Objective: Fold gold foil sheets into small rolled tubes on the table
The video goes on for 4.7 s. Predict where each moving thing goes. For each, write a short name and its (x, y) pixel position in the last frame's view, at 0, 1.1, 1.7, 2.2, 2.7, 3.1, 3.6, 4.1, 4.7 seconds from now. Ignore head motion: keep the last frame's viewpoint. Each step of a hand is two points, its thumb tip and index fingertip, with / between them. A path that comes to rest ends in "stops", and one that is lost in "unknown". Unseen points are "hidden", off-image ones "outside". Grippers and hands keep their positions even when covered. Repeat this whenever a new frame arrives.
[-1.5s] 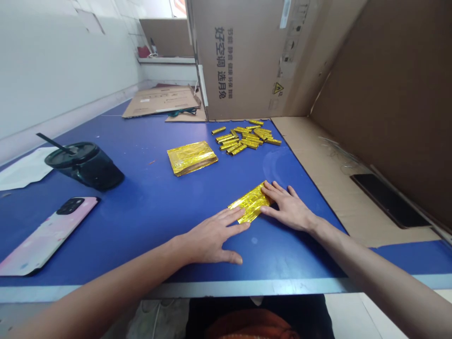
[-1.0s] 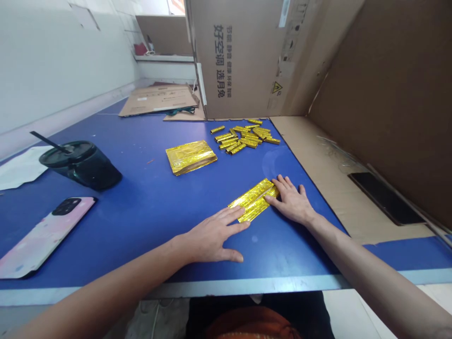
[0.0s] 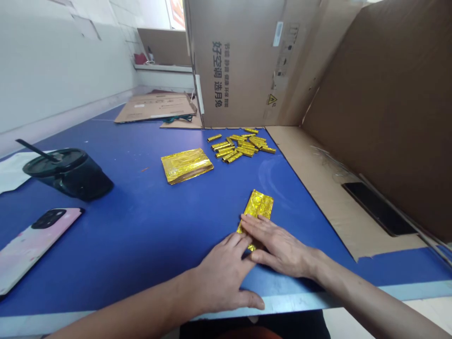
folded gold foil sheet: (256, 217) (254, 225) (255, 228) (256, 225) (256, 227) (255, 229) (256, 227) stops
left hand: (267, 317)/(267, 253) (260, 290)/(266, 243) (263, 313)/(270, 246) (265, 307)/(271, 247) (263, 312)/(272, 254) (258, 334)/(269, 260) (264, 338)/(266, 260) stops

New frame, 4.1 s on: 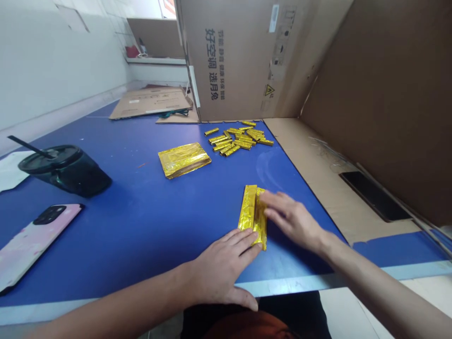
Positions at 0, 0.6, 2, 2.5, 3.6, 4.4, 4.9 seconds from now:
left hand: (261, 316)/(264, 247) (262, 316)/(264, 249) (254, 272)/(255, 242) (253, 254)/(256, 239) (248, 235)/(250, 234) (247, 223)/(244, 227) (247, 225)/(245, 223)
right hand: (265, 212)/(255, 198) (270, 209)/(265, 195) (272, 255)/(261, 252) (269, 237)/(262, 241) (266, 231)/(261, 235) (269, 225)/(265, 227) (269, 223)/(266, 226)

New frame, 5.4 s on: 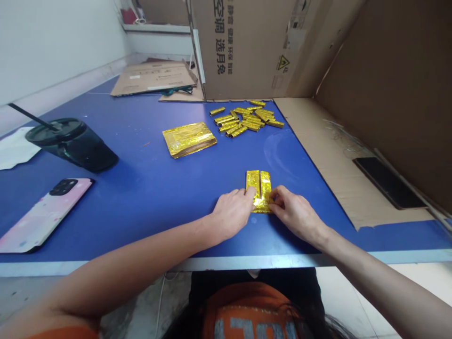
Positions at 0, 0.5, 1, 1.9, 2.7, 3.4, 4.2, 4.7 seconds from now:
left hand: (251, 205)/(251, 199) (252, 206)/(250, 199) (252, 208)/(245, 206) (261, 209)/(252, 198) (251, 205)/(251, 192) (255, 222)/(253, 196) (256, 211)/(252, 193) (261, 205)/(252, 193)
right hand: (274, 204)/(271, 201) (273, 204)/(274, 208) (271, 208)/(271, 205) (261, 228)/(262, 212) (252, 248)/(250, 214) (242, 247)/(243, 215) (262, 241)/(253, 218) (269, 238)/(264, 208)

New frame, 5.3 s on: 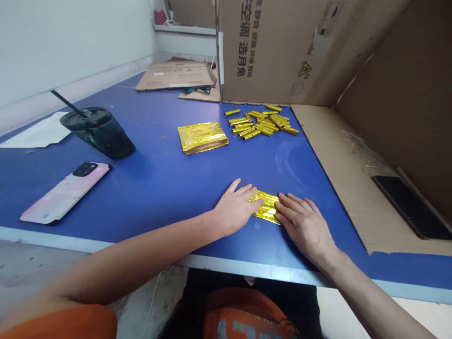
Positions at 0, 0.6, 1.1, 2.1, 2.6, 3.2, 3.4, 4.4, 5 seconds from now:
folded gold foil sheet: (268, 207) (266, 207) (269, 208) (266, 216) (265, 213) (260, 219) stops
left hand: (255, 207)/(262, 201) (256, 207)/(264, 202) (255, 209)/(263, 203) (257, 247)/(265, 205) (248, 261)/(256, 210) (251, 234)/(250, 204) (251, 236)/(251, 206) (247, 246)/(254, 215) (248, 245)/(255, 215)
right hand: (278, 213)/(275, 204) (283, 215)/(273, 206) (286, 218)/(277, 208) (265, 207)/(256, 198) (265, 208)/(257, 202) (262, 221)/(258, 210) (258, 219)/(253, 203) (261, 219)/(254, 205) (254, 224)/(250, 199)

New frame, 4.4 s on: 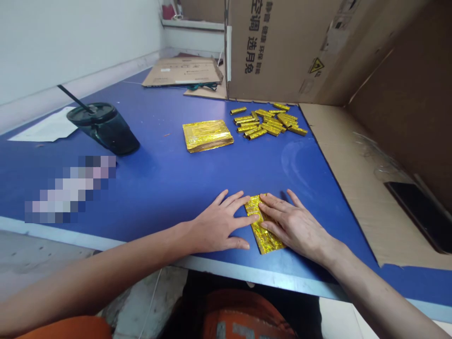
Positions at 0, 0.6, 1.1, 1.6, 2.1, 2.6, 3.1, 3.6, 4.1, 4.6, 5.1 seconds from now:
folded gold foil sheet: (264, 223) (262, 223) (258, 221) (254, 217) (254, 218) (255, 218) (260, 217) stops
left hand: (249, 250)/(258, 218) (250, 249)/(259, 218) (247, 237)/(253, 198) (245, 230)/(253, 195) (245, 238)/(254, 199) (244, 218)/(254, 199) (247, 222)/(256, 209) (246, 223)/(262, 216) (249, 245)/(261, 217) (250, 256)/(259, 220) (250, 251)/(257, 233)
right hand: (265, 222)/(258, 207) (258, 228)/(254, 202) (262, 228)/(261, 200) (265, 230)/(262, 201) (259, 222)/(257, 197) (267, 225)/(262, 202) (273, 222)/(265, 199) unknown

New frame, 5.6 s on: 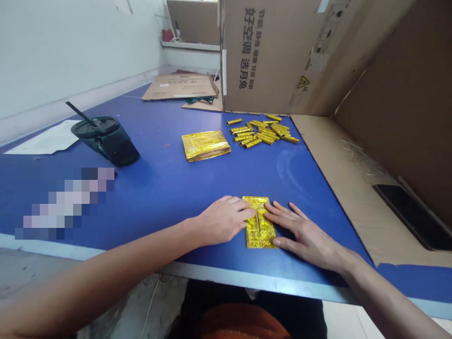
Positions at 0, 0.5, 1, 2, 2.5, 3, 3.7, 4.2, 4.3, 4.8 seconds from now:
folded gold foil sheet: (259, 221) (259, 221) (259, 221) (258, 212) stops
left hand: (246, 224)/(255, 216) (250, 244)/(263, 220) (250, 257)/(262, 223) (254, 235)/(257, 225) (255, 230)/(256, 224) (251, 226)/(249, 219) (251, 221)/(246, 223) (250, 221)/(246, 226) (250, 221)/(246, 226) (250, 222)/(257, 207)
right hand: (273, 241)/(262, 213) (278, 252)/(264, 232) (285, 244)/(267, 239) (272, 209)/(272, 217) (277, 221)/(273, 224) (272, 213)/(274, 222) (274, 216)/(271, 219) stops

